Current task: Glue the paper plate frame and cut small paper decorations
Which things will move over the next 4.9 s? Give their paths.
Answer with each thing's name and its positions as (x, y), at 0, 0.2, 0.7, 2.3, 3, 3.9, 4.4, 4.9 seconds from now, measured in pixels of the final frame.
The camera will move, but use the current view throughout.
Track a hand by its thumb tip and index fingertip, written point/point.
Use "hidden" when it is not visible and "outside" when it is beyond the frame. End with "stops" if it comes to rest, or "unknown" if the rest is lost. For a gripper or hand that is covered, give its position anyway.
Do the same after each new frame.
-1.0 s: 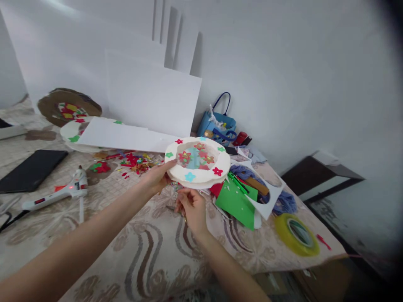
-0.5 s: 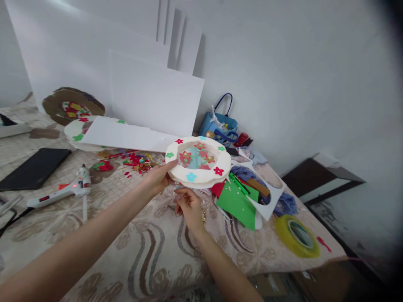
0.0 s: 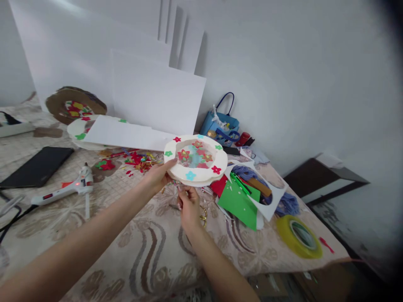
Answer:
paper plate frame with colored flowers: (195, 158) (190, 155) (173, 139) (167, 138) stops
gold-handled scissors: (203, 216) (187, 213) (191, 212) stops
left hand: (177, 161)/(179, 161) (173, 159)/(174, 159) (159, 143)/(158, 139) (155, 123)/(154, 123) (188, 189)/(191, 184) (152, 179)/(152, 175) (159, 182)/(160, 177) (161, 180)/(161, 173)
right hand: (180, 187)/(181, 192) (195, 192)/(196, 201) (255, 193)/(248, 205) (194, 193)/(189, 200) (196, 178)/(184, 198) (202, 178)/(199, 178) (191, 187)/(187, 187) (196, 182)/(191, 180)

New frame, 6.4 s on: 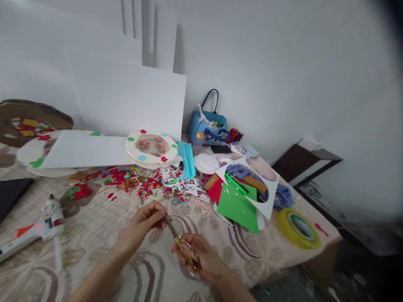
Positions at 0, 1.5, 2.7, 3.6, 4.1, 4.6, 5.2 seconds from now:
gold-handled scissors: (180, 243) (196, 237) (194, 228) stops
left hand: (167, 209)/(164, 217) (153, 204)/(146, 215) (135, 164)/(136, 165) unknown
right hand: (181, 243)/(175, 253) (194, 242)/(193, 244) (196, 237)/(193, 230) stops

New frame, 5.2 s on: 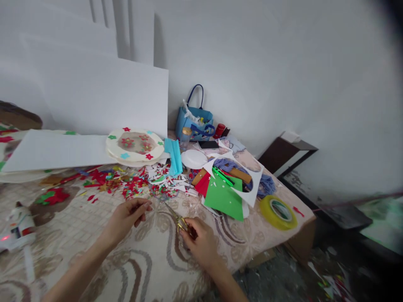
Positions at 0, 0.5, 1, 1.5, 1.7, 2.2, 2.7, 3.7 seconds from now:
gold-handled scissors: (181, 223) (177, 223) (177, 224) (182, 219) (191, 215) (196, 226) (195, 226) (189, 222)
left hand: (150, 203)/(151, 206) (146, 165)/(149, 151) (147, 163)/(152, 154) (156, 173)/(155, 160) (162, 196)/(161, 182) (160, 215)/(164, 207) (162, 220)/(166, 213) (156, 220)/(159, 214)
right hand: (185, 231)/(183, 224) (180, 232)/(177, 224) (180, 233)/(177, 225) (183, 228)/(182, 220) (194, 224)/(192, 217) (211, 228)/(206, 219) (243, 202)/(242, 195) (196, 237)/(189, 222)

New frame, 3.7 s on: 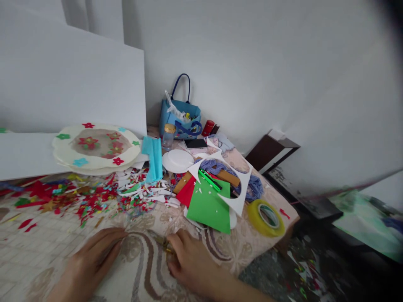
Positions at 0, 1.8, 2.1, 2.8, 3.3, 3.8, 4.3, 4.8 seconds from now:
gold-handled scissors: (166, 244) (185, 202) stops
tiny craft scrap: hidden hidden hidden hidden (104, 212) (101, 222) (103, 223) (107, 223)
left hand: (120, 248)/(126, 239) (122, 247)/(130, 242) (122, 246)/(130, 242) (95, 226)/(99, 225) (95, 223)/(100, 225) (100, 228)/(102, 230) (101, 231)/(106, 220) (102, 231)/(107, 220)

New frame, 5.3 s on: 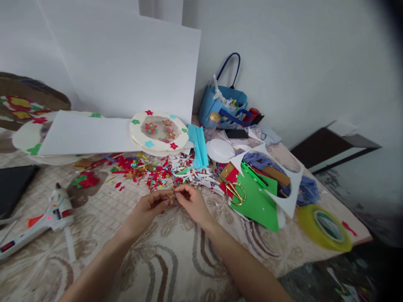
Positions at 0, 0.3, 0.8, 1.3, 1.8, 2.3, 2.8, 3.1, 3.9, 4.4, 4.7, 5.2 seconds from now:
left hand: (172, 202)/(174, 194) (175, 206)/(179, 193) (171, 202)/(175, 187) (172, 201)/(175, 190) (177, 211)/(182, 190) (174, 204)/(178, 189) (173, 203)/(177, 190) (166, 198)/(166, 196) (169, 200)/(174, 196) (169, 197)/(173, 189) (169, 197)/(171, 191) (173, 204)/(166, 198)
right hand: (177, 195)/(174, 193) (179, 195)/(176, 195) (184, 185)/(180, 184) (177, 192)/(175, 190) (183, 190)/(183, 192) (189, 181)/(189, 192) (181, 189)/(181, 192) (182, 192)/(180, 191) (178, 197)/(172, 200) (184, 186)/(180, 186) (184, 191)/(184, 194) (198, 207)/(191, 205)

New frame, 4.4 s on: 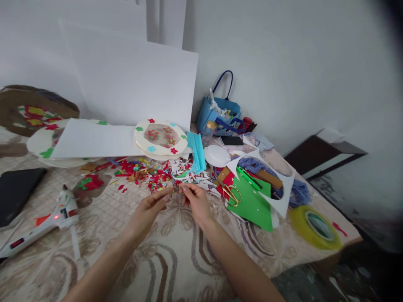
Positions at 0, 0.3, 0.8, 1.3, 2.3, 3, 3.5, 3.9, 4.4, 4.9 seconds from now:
gold-handled scissors: (229, 193) (229, 193) (229, 193) (229, 193) (229, 193) (229, 193) (227, 189) (236, 179) (219, 162) hidden
white sheet with round cutouts: (269, 169) (269, 169) (269, 169) (269, 169) (269, 169) (267, 159) (268, 167) stops
left hand: (170, 197)/(173, 189) (170, 196)/(172, 191) (173, 202)/(167, 198) (172, 202)/(168, 196) (168, 194)/(164, 203) (169, 196)/(166, 201) (171, 199)/(168, 203) (174, 200)/(171, 209) (179, 208)/(176, 215) (178, 210)/(178, 217)
right hand: (184, 187)/(179, 187) (183, 191)/(183, 194) (196, 206)/(190, 204) (252, 216)/(246, 217) (305, 204)/(301, 199) (276, 194)/(270, 187) (234, 199)/(231, 191) (239, 186)/(238, 177) (211, 164)/(213, 163) (210, 161)/(210, 157)

